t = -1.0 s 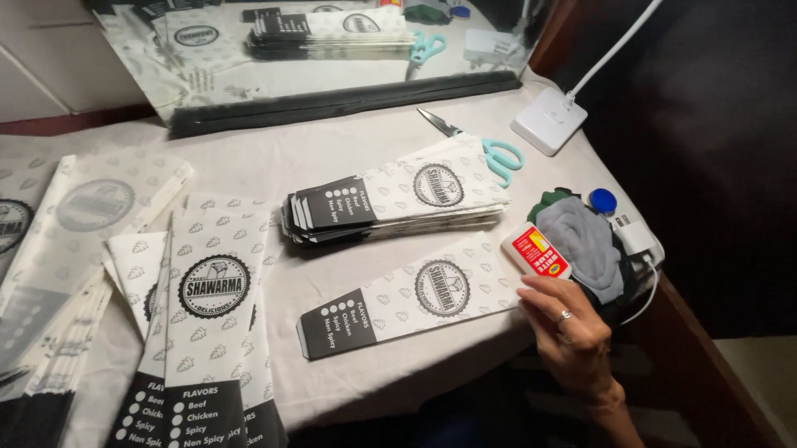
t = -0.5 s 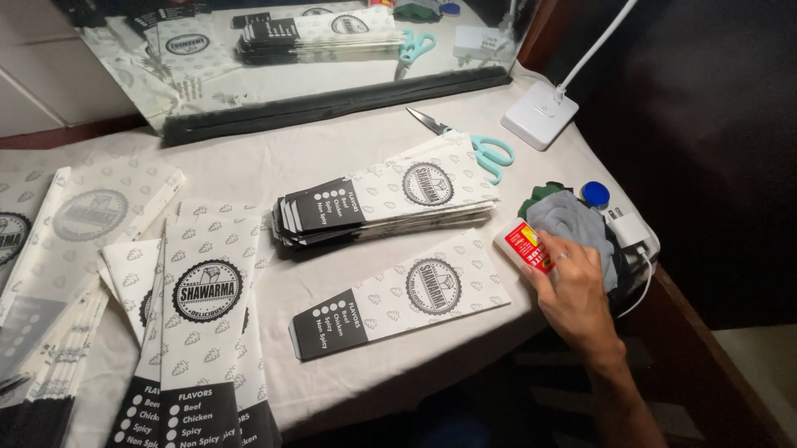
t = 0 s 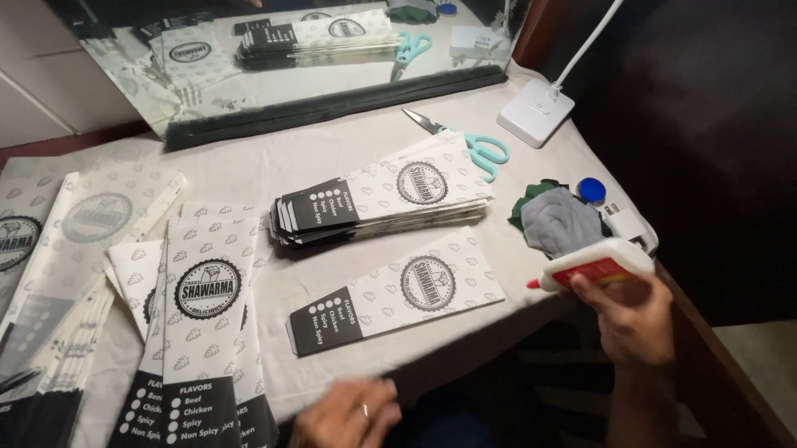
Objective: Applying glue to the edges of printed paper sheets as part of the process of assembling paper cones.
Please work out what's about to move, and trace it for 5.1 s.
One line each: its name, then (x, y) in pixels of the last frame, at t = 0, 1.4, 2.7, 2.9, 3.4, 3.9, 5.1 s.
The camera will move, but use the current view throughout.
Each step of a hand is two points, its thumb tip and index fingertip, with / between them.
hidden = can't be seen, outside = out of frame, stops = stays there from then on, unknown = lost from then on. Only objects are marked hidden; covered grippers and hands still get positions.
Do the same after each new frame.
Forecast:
white glue bottle with red label: (598, 266) (531, 291) (495, 333) (554, 298) (532, 253) (532, 253) (567, 276)
printed shawarma paper sheet: (395, 291) (393, 289) (390, 291) (395, 290) (392, 332) (203, 312) (211, 318)
printed shawarma paper sheet: (387, 189) (387, 189) (387, 189) (387, 189) (384, 191) (373, 299) (396, 290)
left hand: (390, 383)/(385, 367) (355, 289)/(354, 297) (367, 356)/(378, 325) (376, 357)/(379, 327) (342, 373)/(339, 381) (253, 349)/(253, 328) (354, 308)/(351, 311)
right hand: (574, 280)/(590, 268) (518, 301)/(535, 285) (497, 337)/(494, 299) (552, 297)/(546, 283) (449, 215)/(445, 191) (423, 316)/(415, 293) (546, 284)/(571, 273)

